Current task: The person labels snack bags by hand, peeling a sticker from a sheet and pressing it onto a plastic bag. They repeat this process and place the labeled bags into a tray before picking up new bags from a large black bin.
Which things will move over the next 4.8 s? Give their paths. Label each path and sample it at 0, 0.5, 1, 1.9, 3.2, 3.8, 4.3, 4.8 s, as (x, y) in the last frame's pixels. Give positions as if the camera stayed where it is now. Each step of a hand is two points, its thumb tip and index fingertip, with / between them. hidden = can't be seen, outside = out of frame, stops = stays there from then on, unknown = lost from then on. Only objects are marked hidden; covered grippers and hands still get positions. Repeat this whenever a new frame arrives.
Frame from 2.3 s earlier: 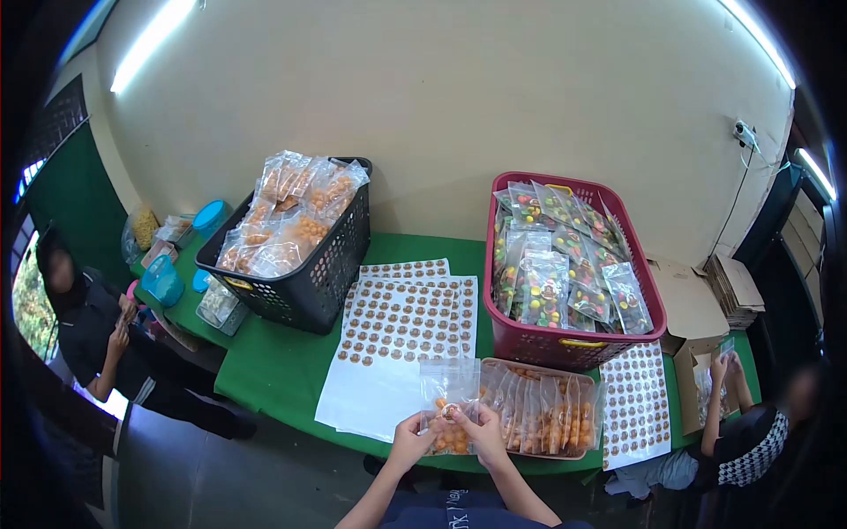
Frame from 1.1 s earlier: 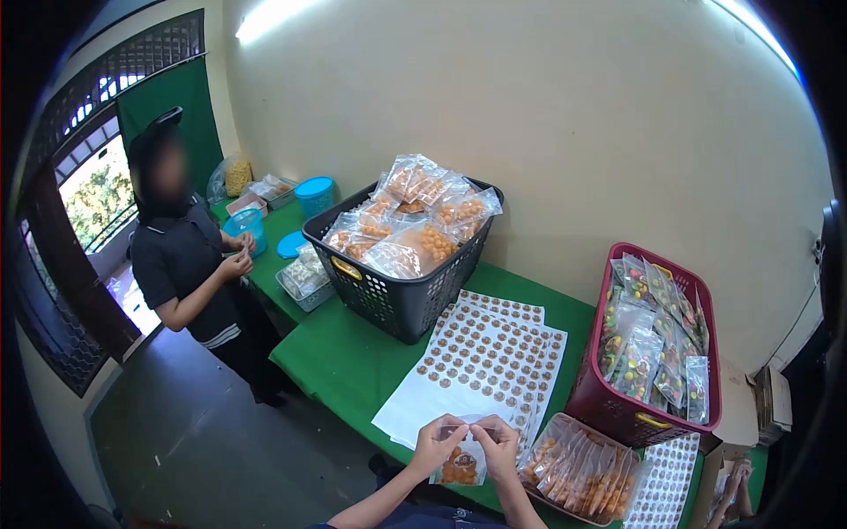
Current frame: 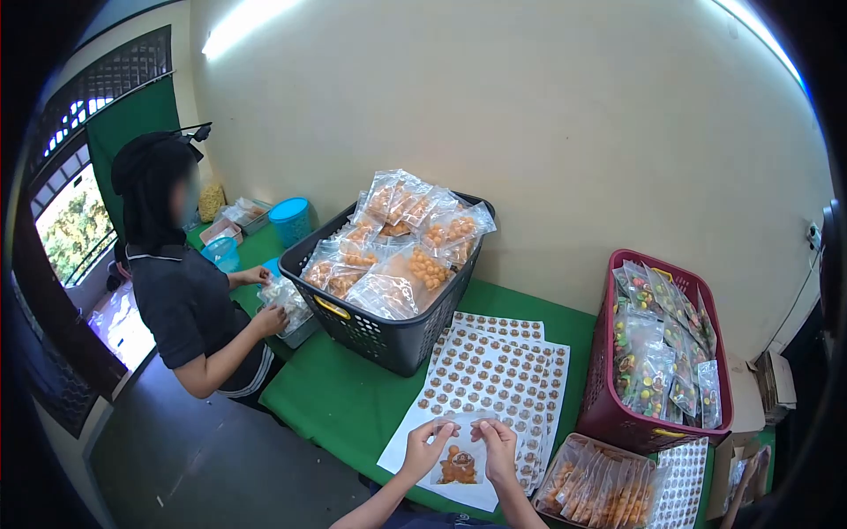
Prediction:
clear zip bag of orange snack balls: (459, 452) (461, 439) (456, 413) (476, 423) (626, 509) (660, 506) (656, 497) (653, 502)
left hand: (450, 427)/(455, 426) (447, 415)/(456, 417) (466, 427)/(453, 398) (466, 418)/(468, 414) (568, 492)/(581, 472) (569, 492)/(557, 467) (575, 496)/(560, 472) (580, 500)/(567, 472)
right hand: (484, 425)/(474, 425) (487, 414)/(477, 415) (466, 422)/(460, 408) (500, 424)/(500, 422) (613, 516)/(618, 510) (657, 519)/(667, 514) (657, 508)/(662, 503) (651, 516)/(660, 510)

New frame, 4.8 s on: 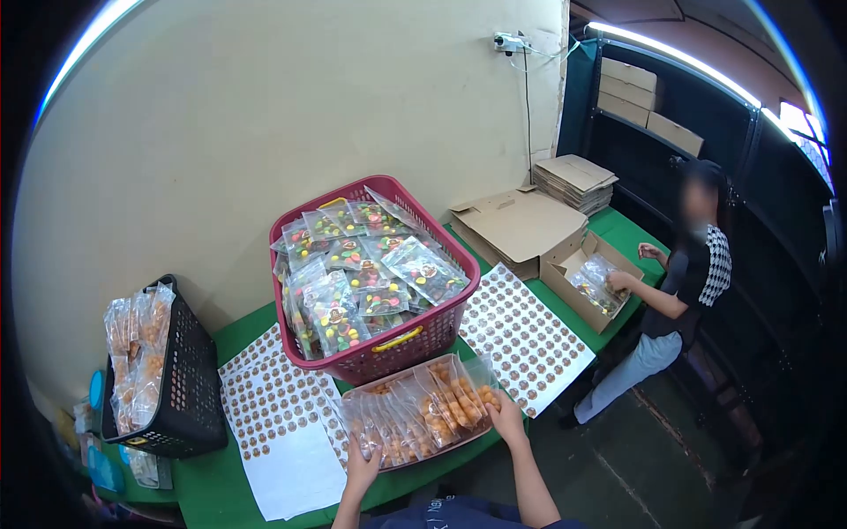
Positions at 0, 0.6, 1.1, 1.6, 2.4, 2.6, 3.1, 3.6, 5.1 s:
clear zip bag of orange snack balls: (483, 387) (478, 383) (467, 390) (463, 391) (450, 393) stops
left hand: (380, 448)/(350, 434) (375, 453)/(342, 432) (373, 451)/(339, 431) (370, 448)/(346, 433) (258, 454)/(247, 444) (217, 454)/(210, 444) (113, 436)/(112, 432) (134, 402)/(121, 395) (119, 427)/(119, 426)
right hand: (487, 404)/(493, 391) (480, 393)/(483, 383) (471, 390)/(476, 384) (466, 392)/(475, 380) (342, 424)/(343, 436) (281, 438)/(293, 396) (239, 452)/(235, 450) (264, 461)/(267, 457) (237, 453)/(238, 448)

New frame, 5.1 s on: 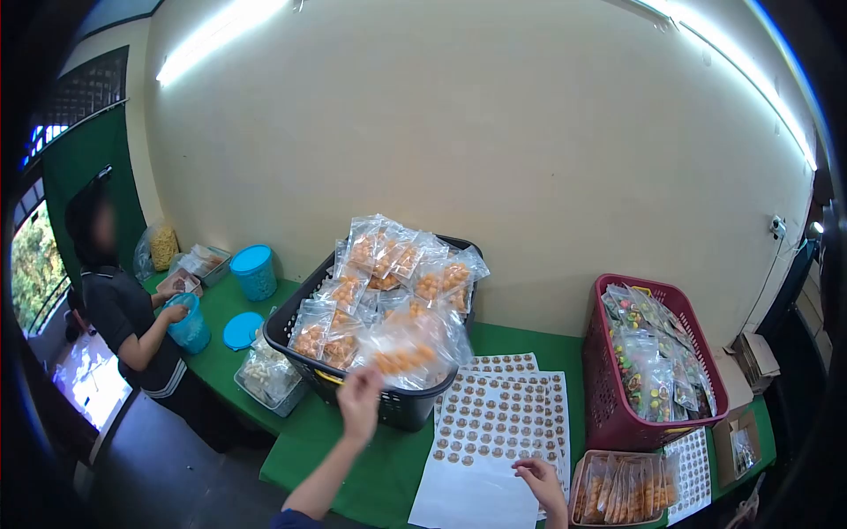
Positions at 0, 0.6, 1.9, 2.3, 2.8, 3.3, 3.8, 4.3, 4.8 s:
clear zip bag of orange snack balls: (408, 352) (464, 459) (439, 457) (403, 449) (416, 459) (436, 469) (451, 453) (462, 448) (463, 448)
round brown label sticker: (467, 460) (467, 460) (467, 460) (467, 460) (470, 458) (474, 461) (489, 450) (469, 453) (465, 455)
left hand: (380, 377)/(379, 374) (436, 479)/(436, 478) (438, 466)/(444, 463) (400, 451)/(404, 447) (416, 460)/(419, 457) (437, 470)/(440, 471) (434, 448)/(449, 454) (442, 441)/(459, 447) (444, 444)/(459, 449)
right hand: (518, 470)/(516, 464) (470, 471)/(461, 475) (453, 490)/(450, 493) (469, 467)/(474, 460) (466, 461)/(473, 456) (477, 458)/(474, 458) (493, 449)/(494, 445) (478, 454)/(486, 445) (473, 454)/(481, 449)

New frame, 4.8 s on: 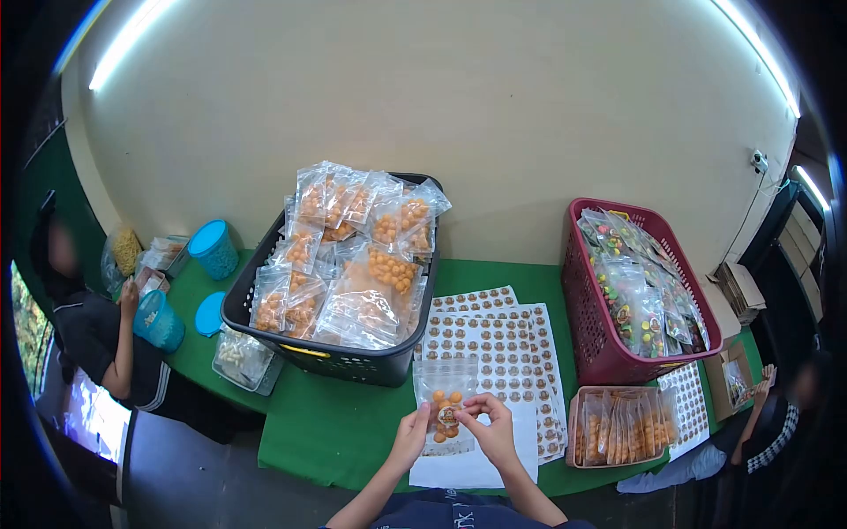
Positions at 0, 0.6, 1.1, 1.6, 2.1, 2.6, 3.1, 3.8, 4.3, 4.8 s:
left hand: (425, 405)/(443, 407) (445, 419)/(447, 406) (451, 423)/(454, 407) (436, 412)/(442, 406) (450, 425)/(451, 405) (445, 418)/(445, 406) (453, 424)/(454, 416) (438, 413)/(446, 413) (451, 426)/(451, 418) (433, 412)/(437, 408)

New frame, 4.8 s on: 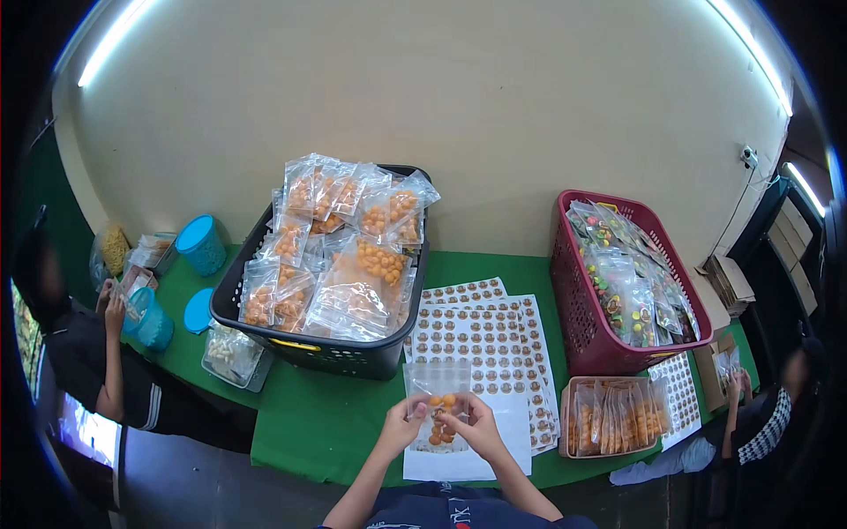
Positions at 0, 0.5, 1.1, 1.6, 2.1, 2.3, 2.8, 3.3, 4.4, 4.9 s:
clear zip bag of orange snack balls: (439, 407) (439, 434) (434, 430) (427, 424) (429, 424) (432, 408) (434, 413) (437, 402) (445, 405) (439, 400)
round brown label sticker: (439, 415) (441, 438) (435, 434) (427, 433) (429, 431) (429, 416) hidden hidden (446, 415) (439, 397)
left hand: (426, 404)/(429, 400) (434, 408)/(436, 405) (429, 405)/(427, 404) (410, 393)/(417, 394) (405, 386)/(418, 391) (427, 408)/(411, 377) (431, 409)/(431, 405) (416, 400)/(419, 399) (431, 415)/(438, 422) (433, 424)/(441, 435)
right hand: (445, 413)/(447, 401) (444, 407)/(442, 405) (448, 404)/(447, 401) (456, 402)/(445, 398) (456, 398)/(445, 394) (458, 398)/(453, 388) (439, 413)/(442, 400) (460, 400)/(461, 398) (467, 413)/(463, 423) (457, 424)/(454, 435)

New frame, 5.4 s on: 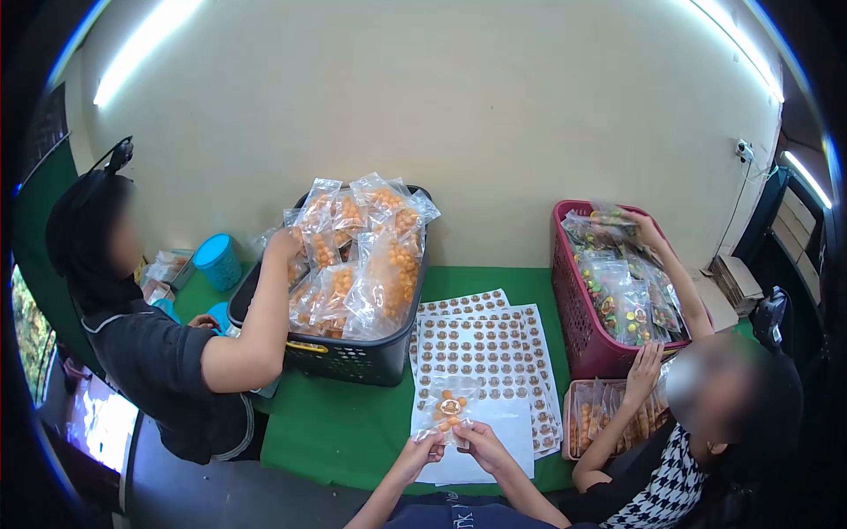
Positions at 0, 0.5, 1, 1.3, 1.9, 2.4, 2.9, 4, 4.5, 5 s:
clear zip bag of orange snack balls: (447, 409) (449, 415) (451, 418) (456, 413) (460, 430) (476, 436) (603, 415) stops
round brown label sticker: (450, 407) (450, 417) (451, 427) (456, 421) (461, 438) (539, 434) (607, 422) hidden hidden hidden
left hand: (439, 435)/(441, 439) (442, 444)/(449, 443) (441, 433)/(444, 426) (448, 428)/(448, 423) (450, 431)/(453, 429) (468, 436)/(471, 435) (572, 431)/(570, 425) (613, 438)/(597, 413) stops
right hand: (457, 427)/(455, 434) (458, 434)/(453, 439) (455, 424)/(453, 421) (461, 417)/(457, 411) (475, 446)/(474, 436) (477, 442)/(479, 430) (613, 421)/(610, 409) (617, 385)/(608, 376) (616, 383)/(609, 371) (662, 400)/(671, 384)

